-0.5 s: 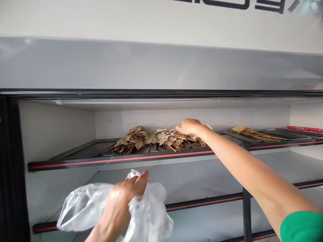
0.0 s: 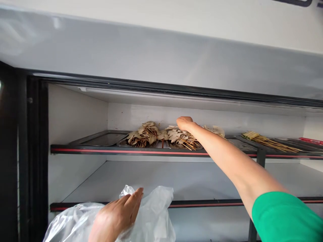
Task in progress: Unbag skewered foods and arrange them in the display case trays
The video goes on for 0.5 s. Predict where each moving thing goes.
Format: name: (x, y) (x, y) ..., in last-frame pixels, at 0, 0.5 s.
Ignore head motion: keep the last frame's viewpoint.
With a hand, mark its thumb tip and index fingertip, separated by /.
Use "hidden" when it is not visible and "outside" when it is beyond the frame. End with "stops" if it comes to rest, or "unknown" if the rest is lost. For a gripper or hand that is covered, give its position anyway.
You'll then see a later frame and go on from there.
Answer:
left hand: (134, 198)/(139, 191) (137, 204)/(142, 197)

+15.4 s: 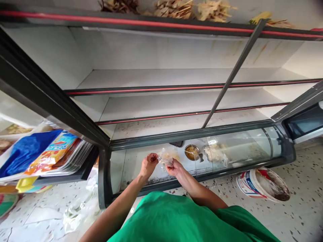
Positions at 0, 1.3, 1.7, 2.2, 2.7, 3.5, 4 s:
clear bag of yellow skewered food: (167, 158) (161, 129) (161, 128) stops
left hand: (157, 160)/(158, 160) (157, 136)/(158, 133) (158, 136)/(159, 134) (157, 135)/(160, 132) (154, 134)/(157, 130) (162, 132)/(160, 132) (157, 127)/(160, 132)
right hand: (167, 158)/(169, 159) (166, 135)/(167, 135) (160, 137)/(161, 139) (161, 136)/(159, 137) (167, 130)/(167, 130) (166, 133)/(167, 133) (167, 134)/(165, 134)

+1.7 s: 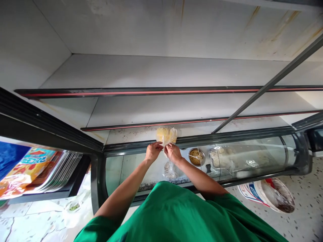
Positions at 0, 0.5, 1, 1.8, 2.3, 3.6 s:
clear bag of yellow skewered food: (166, 136) (166, 136) (166, 137) (167, 136) (167, 135) (173, 137)
left hand: (162, 148)/(163, 144) (161, 147)/(164, 141) (157, 144)/(161, 138) (167, 142)/(164, 142) (161, 137)/(164, 142) (168, 146)/(168, 147)
right hand: (164, 149)/(165, 152) (165, 148)/(164, 149) (173, 140)/(173, 140) (172, 143)/(173, 143) (174, 146)/(171, 145) (177, 147)/(179, 146)

